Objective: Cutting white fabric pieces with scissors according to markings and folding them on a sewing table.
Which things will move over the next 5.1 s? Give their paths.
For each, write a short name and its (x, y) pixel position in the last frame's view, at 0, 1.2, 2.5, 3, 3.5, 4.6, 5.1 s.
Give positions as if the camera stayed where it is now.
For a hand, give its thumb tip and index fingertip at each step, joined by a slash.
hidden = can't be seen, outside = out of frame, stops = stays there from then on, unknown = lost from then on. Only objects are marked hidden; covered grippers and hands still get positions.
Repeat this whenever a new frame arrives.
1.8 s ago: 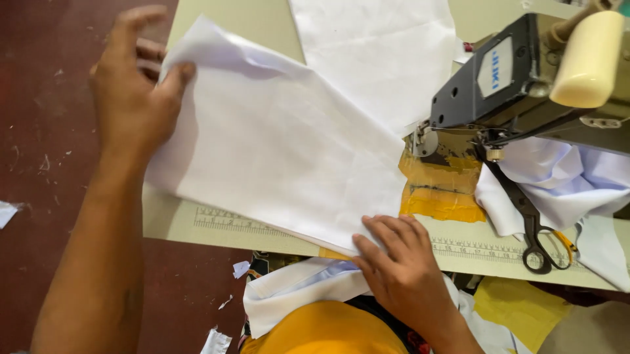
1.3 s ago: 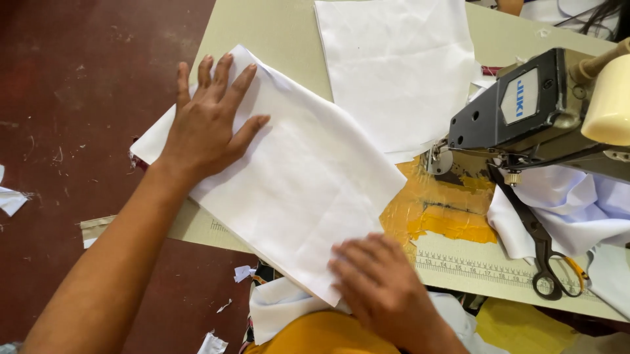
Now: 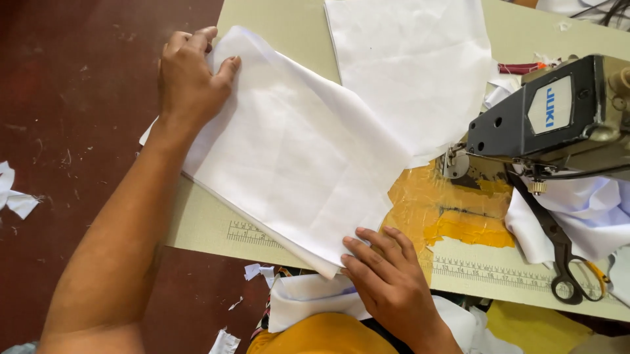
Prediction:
folded white fabric piece with notched end: (285, 157) (310, 178) (237, 263) stops
folded white fabric piece with curved edge: (411, 69) (415, 71) (307, 55) (264, 49) (209, 68) (265, 141) (266, 131)
left hand: (234, 60)/(213, 32) (347, 22)/(324, 5) unknown
right hand: (346, 269)/(347, 261) (347, 257)/(345, 236) (328, 98)/(396, 47) (406, 136)/(418, 138) (338, 197)/(330, 188) (378, 196)/(367, 177) (385, 196)/(378, 189)

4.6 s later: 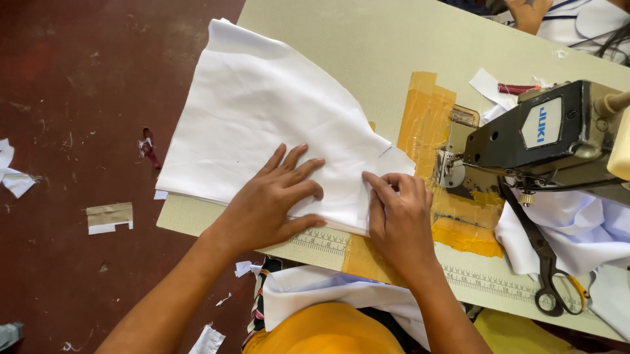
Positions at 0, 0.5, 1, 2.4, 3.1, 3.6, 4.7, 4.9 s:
folded white fabric piece with notched end: (392, 162) (392, 162) (353, 205) (324, 167) (397, 167) stops
folded white fabric piece with curved edge: (271, 133) (272, 123) (268, 118) (257, 102) (298, 128) (307, 131) (304, 134) (298, 133)
left hand: (325, 221)/(316, 198) (323, 216)/(313, 205) (321, 184)/(321, 180) (240, 130)/(251, 111) (345, 208)/(347, 189) (264, 205)/(259, 191) (228, 197)/(232, 189) (218, 189)/(223, 185)
right hand: (376, 194)/(366, 175) (382, 195)/(376, 187) (377, 187)/(371, 177) (381, 112)/(378, 105) (363, 217)/(352, 184) (366, 201)/(363, 194) (369, 212)/(369, 208) (376, 206)/(373, 200)

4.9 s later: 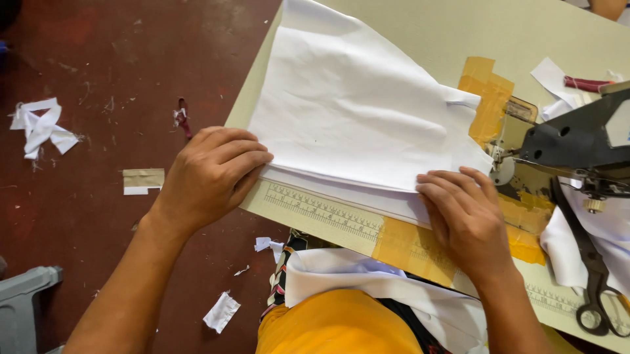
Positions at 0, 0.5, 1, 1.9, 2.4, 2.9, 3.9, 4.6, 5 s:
folded white fabric piece with notched end: (458, 148) (458, 148) (458, 148) (459, 169) (316, 144) outside (384, 261) (368, 253) (382, 246)
folded white fabric piece with curved edge: (349, 108) (347, 120) (346, 121) (341, 111) (327, 20) outside (369, 136) (387, 125) (375, 137)
white fabric piece with pencil markings: (374, 278) (374, 278) (374, 278) (374, 278) (374, 278) (374, 278) (374, 278) (374, 278) (357, 297)
left hand: (262, 159)/(268, 156) (244, 161)/(255, 163) (257, 174)/(260, 165) (229, 155)/(259, 143) unknown
right hand: (422, 195)/(420, 188) (421, 215)/(410, 204) (403, 220)/(407, 211) (438, 205)/(431, 197) outside outside (374, 220)/(388, 180) (390, 223)/(395, 199) (376, 309)/(378, 300)

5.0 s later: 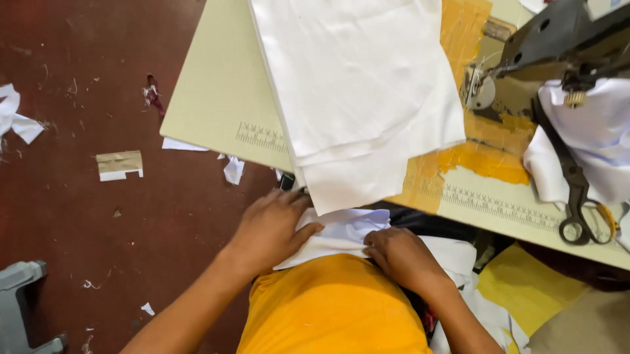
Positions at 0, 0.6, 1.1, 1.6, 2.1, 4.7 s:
white fabric piece with pencil markings: (345, 236) (292, 234) (294, 275) (331, 235) (301, 228) (316, 70)
left hand: (317, 231)/(313, 210) (200, 208)/(202, 210) (178, 213)/(192, 171) (237, 207)/(237, 204) (174, 185)/(177, 178) outside
right hand: (366, 251)/(367, 244) (389, 269)/(395, 266) (451, 349)/(443, 325) (412, 245)/(413, 239) (394, 256)/(398, 242) (405, 227)/(419, 197)

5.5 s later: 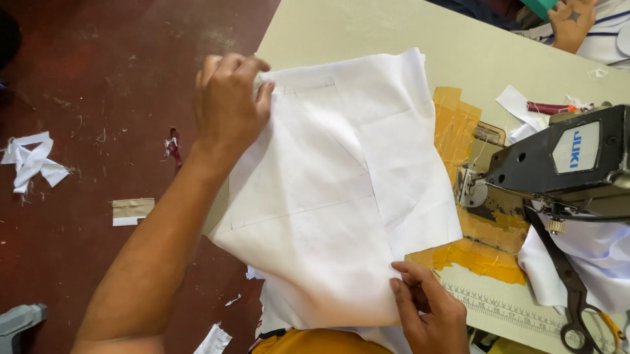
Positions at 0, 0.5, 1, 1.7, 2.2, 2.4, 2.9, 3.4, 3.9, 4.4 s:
white fabric piece with pencil markings: (305, 202) (318, 191) (310, 201) (314, 194) (310, 200) (310, 197) (309, 197) (312, 197) (326, 194) (319, 185)
left hand: (274, 85)/(269, 71) (331, 92)/(323, 72) (357, 172)/(334, 114) (360, 174)/(342, 117) (292, 112)/(288, 95) (289, 117)/(281, 107) (285, 111)/(277, 89) (278, 108)/(272, 87) (338, 143)/(330, 100) (359, 164)/(348, 106)
right hand: (396, 284)/(396, 268) (400, 285)/(395, 266) (395, 287)/(391, 265) (404, 264)/(400, 246) (379, 223)/(369, 208) (378, 222)/(368, 208) (380, 222)/(368, 206) (381, 223)/(368, 204) (383, 220)/(368, 206) (522, 299)/(538, 283)

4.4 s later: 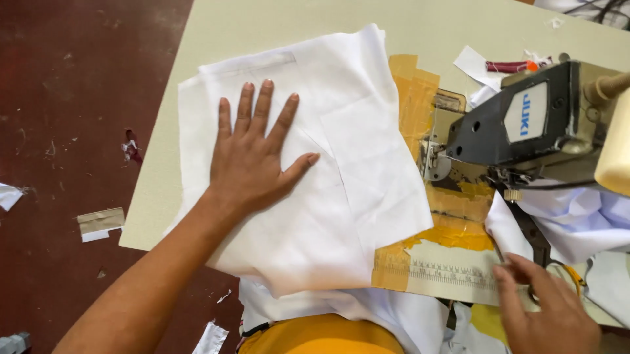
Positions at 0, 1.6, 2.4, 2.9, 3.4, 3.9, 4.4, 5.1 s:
white fabric piece with pencil markings: (276, 182) (275, 178) (271, 184) (277, 185) (273, 186) (269, 189) stops
large black tailor's scissors: (537, 246) (435, 331) (394, 290) (393, 292) (383, 273) (373, 258) (375, 259) (362, 237)
left hand: (316, 154)/(296, 92) (324, 161)/(288, 86) (323, 162)/(286, 88) (326, 171)/(288, 95) (326, 187)/(284, 111) (330, 197)/(285, 121) (334, 201)/(286, 124) (305, 163)/(283, 125)
right hand: (494, 270)/(508, 251) outside outside outside (382, 327)/(425, 337) (367, 330)/(412, 324) (377, 334)/(423, 329) (368, 304)/(420, 306)

